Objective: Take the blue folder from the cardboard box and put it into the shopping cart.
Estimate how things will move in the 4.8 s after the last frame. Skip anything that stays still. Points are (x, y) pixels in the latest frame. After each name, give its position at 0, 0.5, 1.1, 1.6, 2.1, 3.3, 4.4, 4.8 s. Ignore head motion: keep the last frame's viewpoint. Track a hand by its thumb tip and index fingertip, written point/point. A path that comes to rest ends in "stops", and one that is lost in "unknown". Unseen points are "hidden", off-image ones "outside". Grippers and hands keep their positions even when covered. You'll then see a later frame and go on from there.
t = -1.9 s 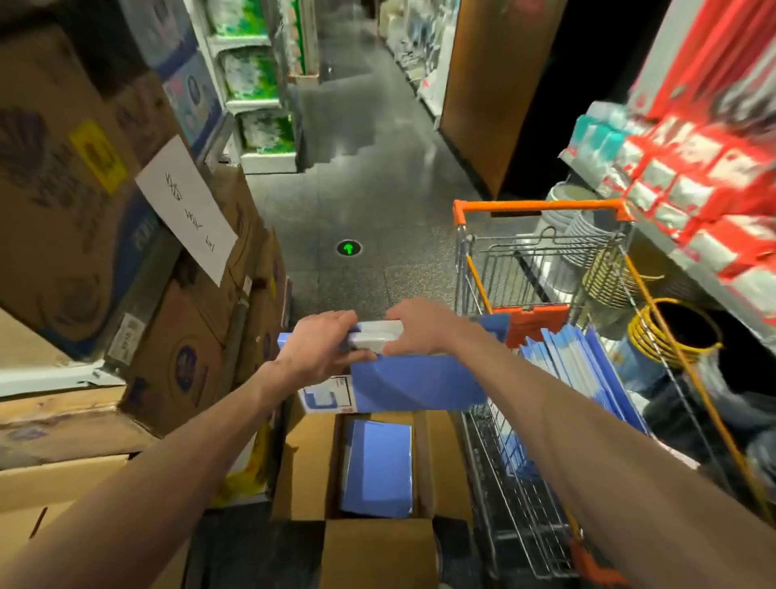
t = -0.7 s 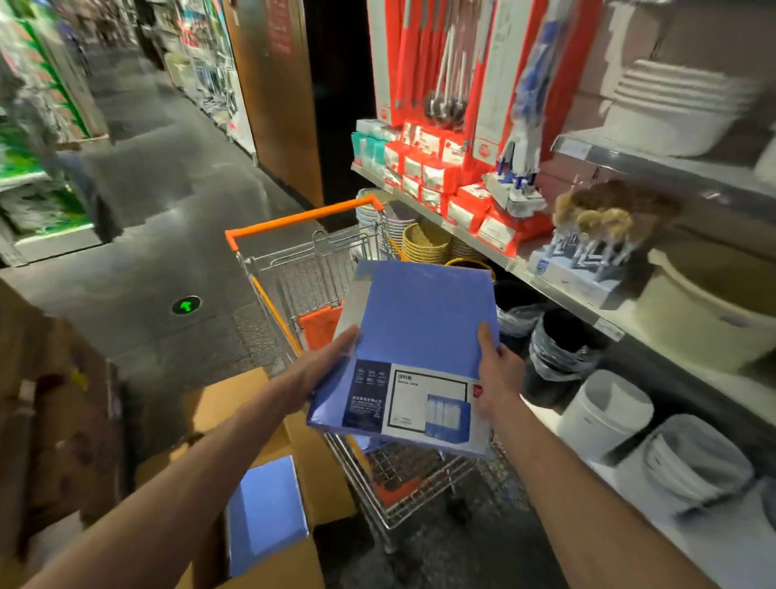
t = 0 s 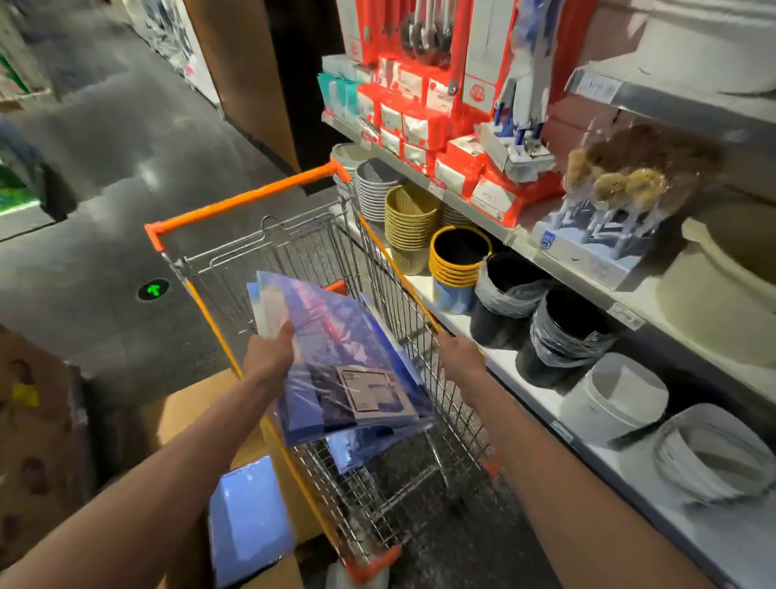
bunch of blue folders: (339, 362) (374, 327) (393, 331) stops
bunch of blue folders: (250, 520) (250, 520) (250, 520) (250, 520) (250, 520) (250, 520) (246, 494) (245, 496)
left hand: (290, 319)/(274, 342) (354, 295)/(335, 311) (369, 315)/(360, 325) (283, 390)/(286, 395) outside (183, 523)/(183, 526) (212, 517)/(238, 517) (217, 515)/(213, 525)
right hand: (442, 332)/(438, 349) (430, 308)/(425, 321) (418, 321)/(417, 336) (333, 410)/(340, 435) (161, 581)/outside (207, 510)/(215, 520) (215, 499)/(239, 491) (223, 500)/(234, 493)

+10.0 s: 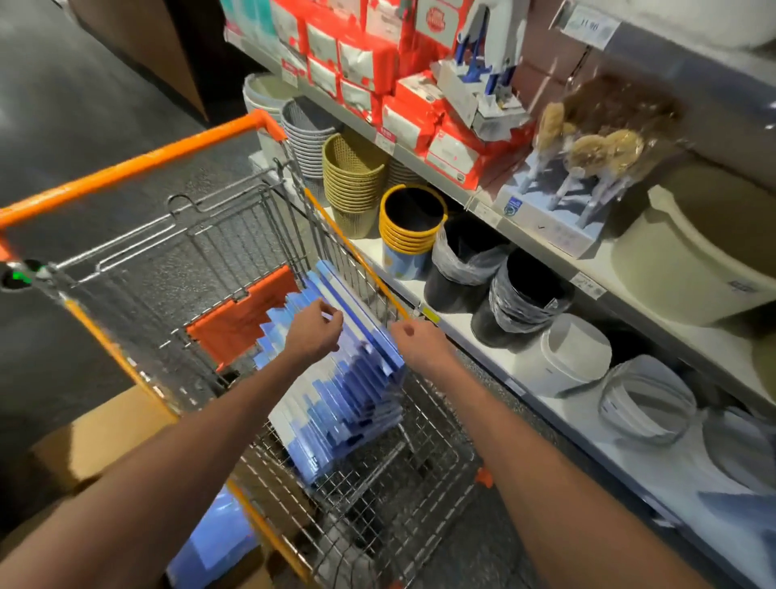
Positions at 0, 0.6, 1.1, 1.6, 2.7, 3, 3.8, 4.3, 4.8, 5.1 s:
bunch of blue folders: (216, 540) (216, 540) (216, 540) (216, 540) (190, 519) (197, 514) (200, 502) (196, 509) (219, 498) (197, 514)
left hand: (341, 312)/(335, 317) outside outside outside (173, 541)/(157, 551) (179, 540)/(162, 554) (159, 534)/(166, 536) (140, 539)/(167, 530) (150, 527)/(188, 516) (139, 523)/(138, 522)
right hand: (396, 325)/(401, 349) outside outside outside (200, 517)/(205, 520) (211, 513)/(220, 515) (165, 523)/(190, 490) (164, 520)/(185, 495) (198, 512)/(206, 495) (182, 519)/(184, 510)

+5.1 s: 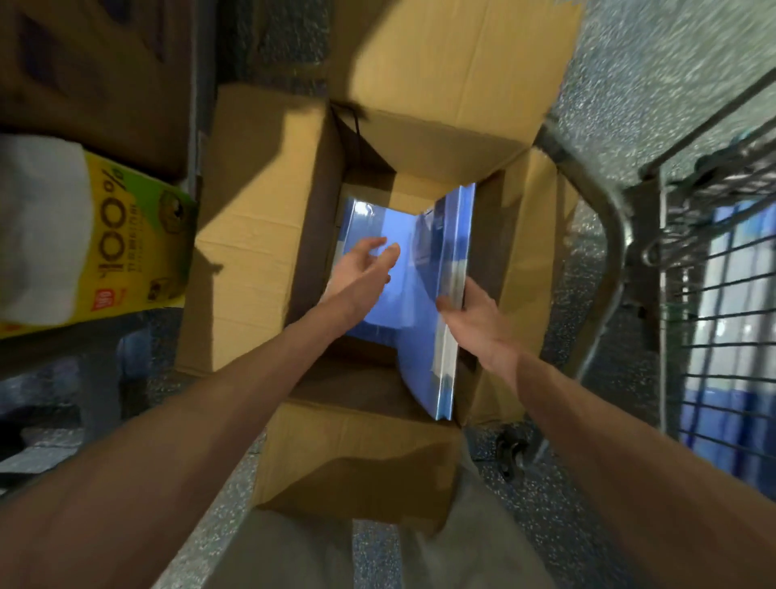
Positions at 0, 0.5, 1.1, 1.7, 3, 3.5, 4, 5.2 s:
left hand: (398, 249)/(384, 239) (352, 553)/(395, 145) unknown
right hand: (439, 297)/(439, 282) outside/(508, 417) unknown

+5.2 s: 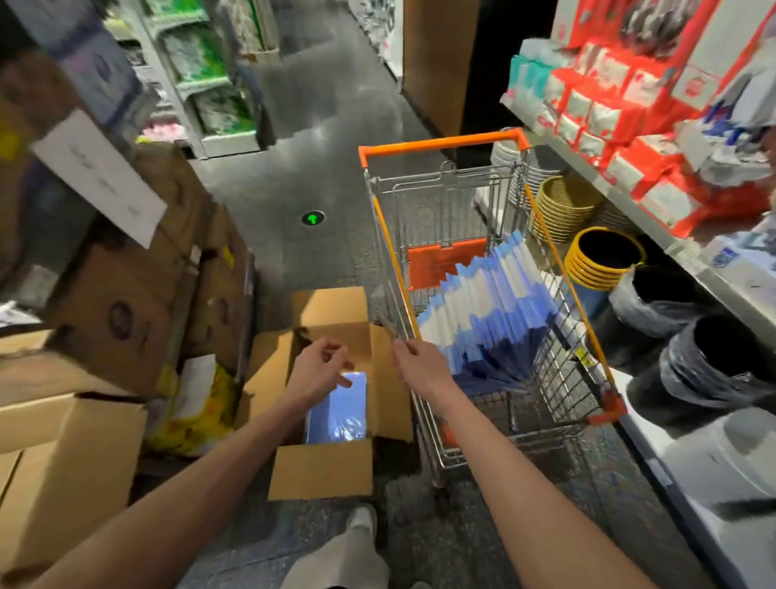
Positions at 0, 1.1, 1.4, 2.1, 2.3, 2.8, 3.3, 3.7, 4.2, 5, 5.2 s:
single blue folder: (338, 409) (338, 409) (338, 409) (338, 401) (341, 402) (298, 360) (255, 311) (272, 307) (357, 274) (527, 321) (513, 339)
left hand: (345, 349)/(346, 352) (285, 357)/(287, 364) (304, 386)/(303, 389) (318, 404)/(305, 407) (321, 396)/(319, 407) (295, 356)/(296, 365) (256, 303)/(258, 319) (245, 292)/(243, 265) (330, 218)/(335, 230) (511, 287)/(507, 297) (491, 316)/(490, 322)
right hand: (397, 342)/(397, 370) (315, 346)/(314, 355) (329, 382)/(330, 390) (349, 411)/(357, 410) (354, 404)/(366, 406) (317, 356)/(316, 365) (284, 322)/(280, 326) (296, 295)/(309, 309) (428, 243)/(460, 259) (572, 298)/(564, 282) (547, 317)/(544, 320)

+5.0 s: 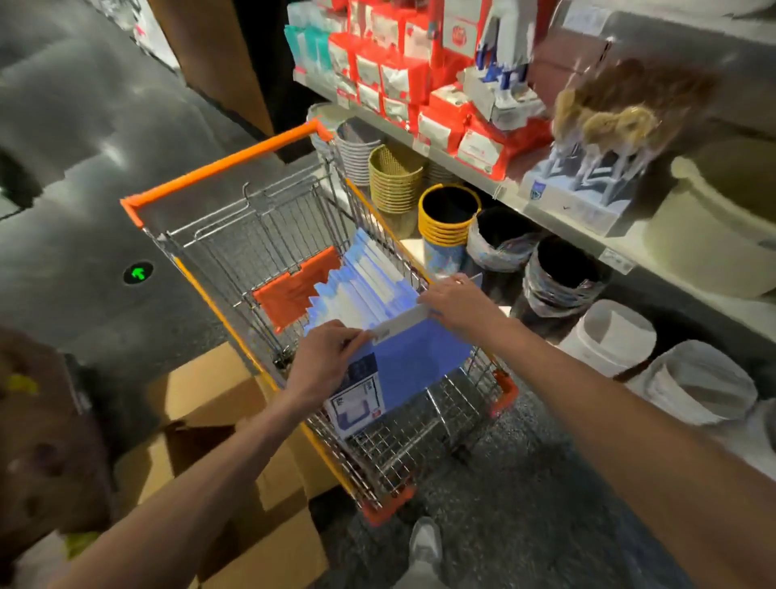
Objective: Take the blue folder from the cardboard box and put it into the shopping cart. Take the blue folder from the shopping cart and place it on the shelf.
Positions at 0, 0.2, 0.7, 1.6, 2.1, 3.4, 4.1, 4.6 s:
single blue folder: (398, 358) (394, 371) (392, 383) (380, 436) stops
shopping cart with orange trim: (333, 316) (333, 316) (333, 316) (333, 353) (400, 414) outside outside hidden
left hand: (366, 334)/(367, 342) (361, 363)/(364, 365) (342, 397)/(344, 389) (347, 481)/(338, 437) (402, 567)/(392, 497) outside unknown
right hand: (431, 309)/(418, 292) (418, 329)/(417, 331) (404, 358)/(401, 361) (416, 510)/(464, 530) outside outside unknown

